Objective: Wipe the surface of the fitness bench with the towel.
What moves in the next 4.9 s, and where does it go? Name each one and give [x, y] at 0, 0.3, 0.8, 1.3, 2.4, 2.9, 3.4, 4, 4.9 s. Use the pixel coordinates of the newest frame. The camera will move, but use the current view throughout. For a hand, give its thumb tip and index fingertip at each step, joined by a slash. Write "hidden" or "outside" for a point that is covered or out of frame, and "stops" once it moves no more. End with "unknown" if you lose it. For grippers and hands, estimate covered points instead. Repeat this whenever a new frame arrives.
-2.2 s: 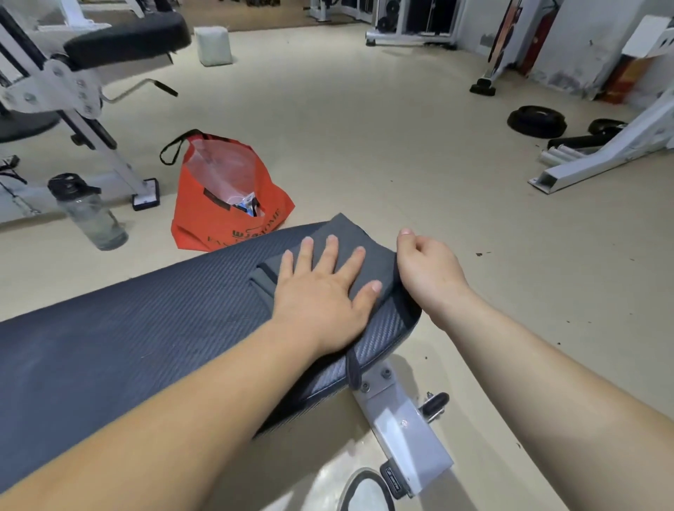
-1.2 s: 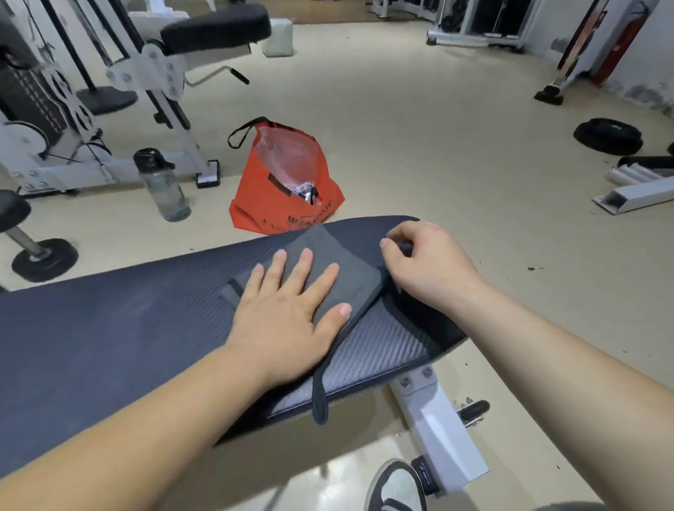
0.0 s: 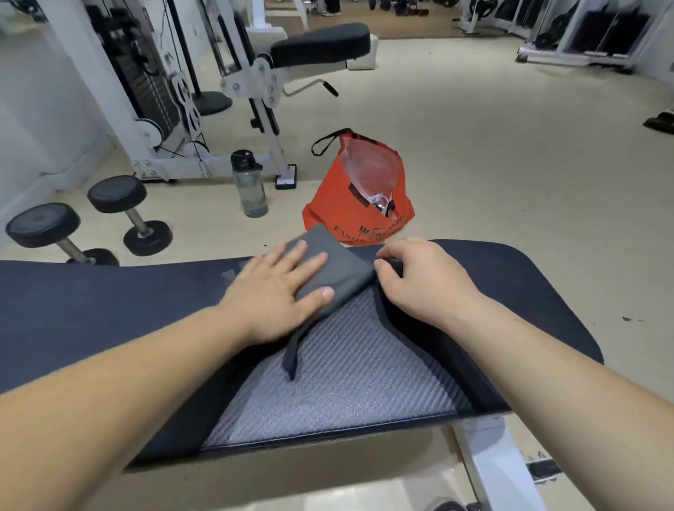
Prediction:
gray towel: [313, 272] [329, 370] [264, 381] [262, 301] [94, 339] [191, 277] [206, 279] outside [134, 295]
left hand: [330, 292]/[324, 253] [340, 404]/[351, 339] [264, 412]/[280, 347] [282, 314]/[290, 272] [110, 354]/[115, 314] [223, 273]/[214, 248] [230, 290]/[230, 258] outside [156, 303]/[171, 267]
right hand: [380, 261]/[377, 264] [360, 259]/[359, 257] [297, 286]/[300, 270] [311, 272]/[312, 271] [224, 296]/[235, 293] [296, 239]/[289, 230] [261, 252]/[260, 241] [72, 350]/[96, 318] [178, 256]/[191, 250]

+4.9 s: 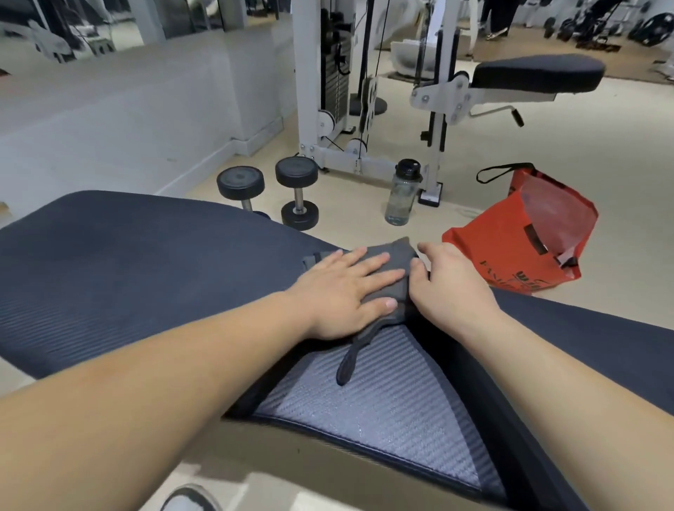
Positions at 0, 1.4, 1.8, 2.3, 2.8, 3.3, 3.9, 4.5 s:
gray towel: [366, 282] [126, 305] [276, 259] [122, 275] [110, 328] [118, 312] [52, 252] outside
left hand: [392, 300]/[399, 266] [149, 311]/[146, 278] [305, 278]/[312, 247] [143, 283]/[142, 256] [146, 336]/[157, 295] outside/[24, 308] outside outside
right hand: [416, 260]/[417, 255] [251, 282]/[262, 265] [314, 246]/[317, 245] [232, 271]/[244, 256] [138, 280]/[149, 263] [57, 352]/[96, 303] outside/[25, 243] outside

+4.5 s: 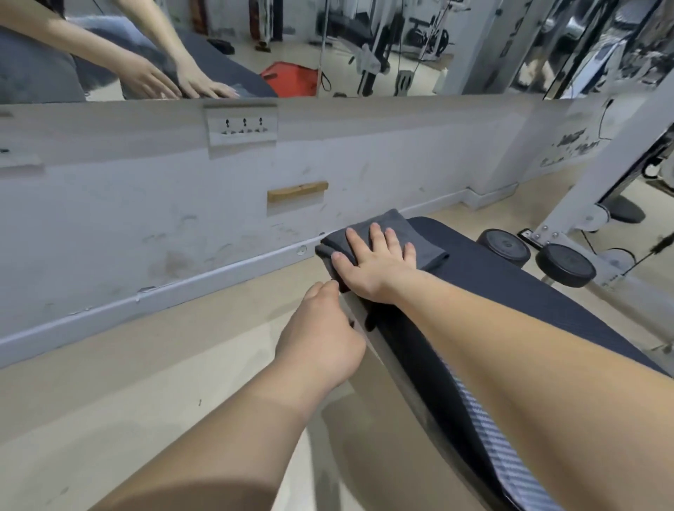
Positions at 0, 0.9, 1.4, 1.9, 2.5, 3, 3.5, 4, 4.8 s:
gray towel: [379, 244] [429, 247] [529, 282] [585, 403] [645, 369] [626, 444] [426, 244] [398, 223] [374, 294]
left hand: [341, 321]/[345, 284] [366, 311]/[365, 265] [410, 322]/[432, 278] [457, 339]/[483, 307] [505, 361]/[524, 332] [481, 356]/[499, 327] [340, 302]/[340, 274] [317, 307]/[320, 274] [379, 298]/[371, 325]
right hand: [337, 254]/[350, 229] [396, 262]/[401, 236] [501, 277]/[513, 259] [534, 430]/[541, 370] [599, 366]/[603, 332] [562, 458]/[571, 395] [386, 255]/[397, 230] [347, 231]/[355, 239] [387, 349]/[378, 350]

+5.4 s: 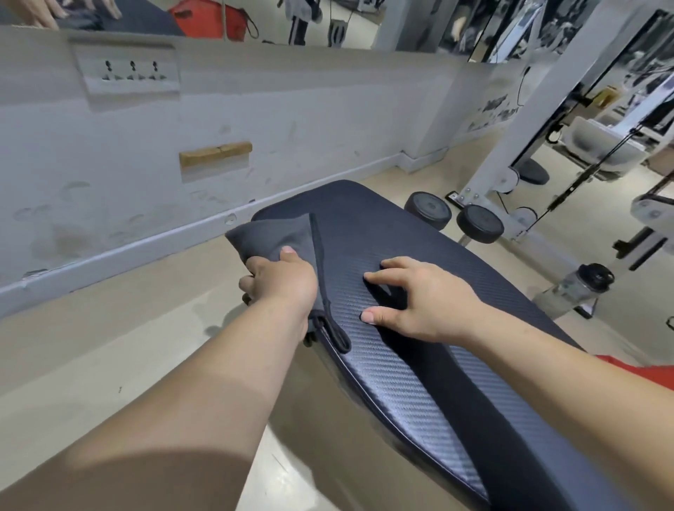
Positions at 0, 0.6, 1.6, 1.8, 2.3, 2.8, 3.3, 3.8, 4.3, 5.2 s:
gray towel: [282, 253] [310, 316] [492, 343] [484, 384] [356, 396] [417, 461] outside outside outside outside
left hand: [277, 249]/[252, 263] [317, 333]/[302, 341] [516, 368]/[480, 350] [485, 406]/[452, 384] [374, 424]/[351, 421] [427, 476]/[410, 468] outside outside outside outside
right hand: [359, 315]/[363, 274] [452, 316]/[434, 315] [552, 381]/[537, 374] [557, 401]/[541, 392] [565, 480]/[542, 449] [576, 501]/[551, 458] outside outside outside outside

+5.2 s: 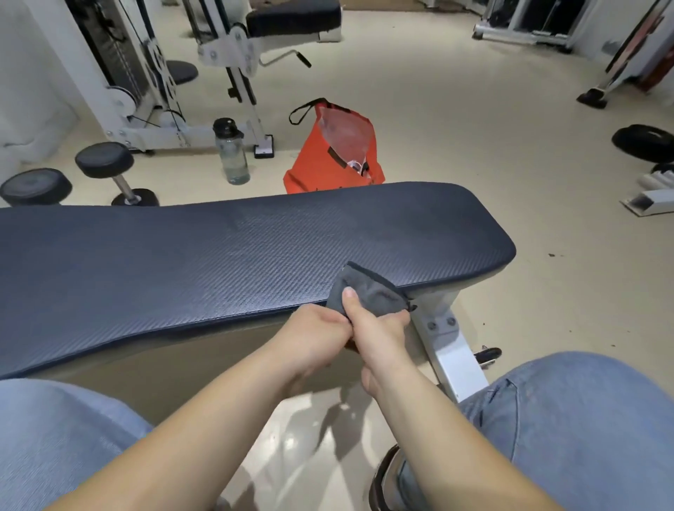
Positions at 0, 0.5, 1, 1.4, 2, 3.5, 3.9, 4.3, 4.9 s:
gray towel: [369, 295] [460, 266] [494, 223] [459, 184] [483, 215] [314, 185] [292, 185] [310, 188] [111, 200]
left hand: [348, 331]/[352, 349] [370, 264]/[377, 276] [391, 232]/[400, 235] [395, 229]/[396, 227] [394, 231]/[396, 228] [255, 201]/[271, 190] [215, 209]/[231, 198] [218, 214]/[237, 199] [44, 242]/[59, 229]
right hand: [346, 283]/[393, 305] [465, 263]/[485, 289] [494, 226]/[521, 228] [461, 178]/[475, 181] [487, 215]/[499, 214] [311, 174]/[322, 182] [292, 172]/[304, 183] [309, 172]/[325, 189] [109, 187]/[133, 202]

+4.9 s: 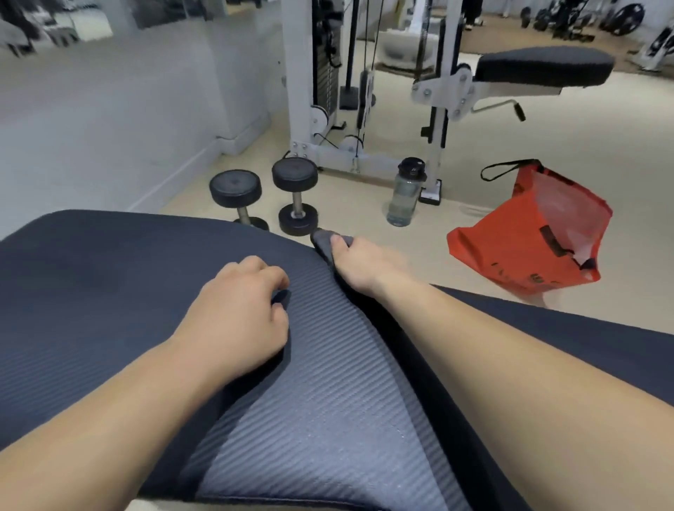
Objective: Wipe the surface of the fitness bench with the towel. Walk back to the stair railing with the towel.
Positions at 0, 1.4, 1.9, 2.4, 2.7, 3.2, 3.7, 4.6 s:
gray towel: [330, 245] [128, 203] [74, 201] [205, 207] [242, 273] [342, 450] [386, 442] [401, 422]
left hand: [276, 298]/[289, 281] [41, 283]/[68, 275] outside/[18, 300] [24, 317]/[61, 296] [97, 327]/[146, 306] [265, 482]/[276, 324] [369, 389]/[358, 380] [397, 346]/[361, 344]
right hand: [338, 234]/[345, 251] [123, 193]/[155, 201] [67, 189]/[107, 188] [206, 199]/[235, 205] [239, 274]/[270, 270] [313, 379]/[301, 435] [387, 348]/[342, 371] [388, 316]/[357, 345]

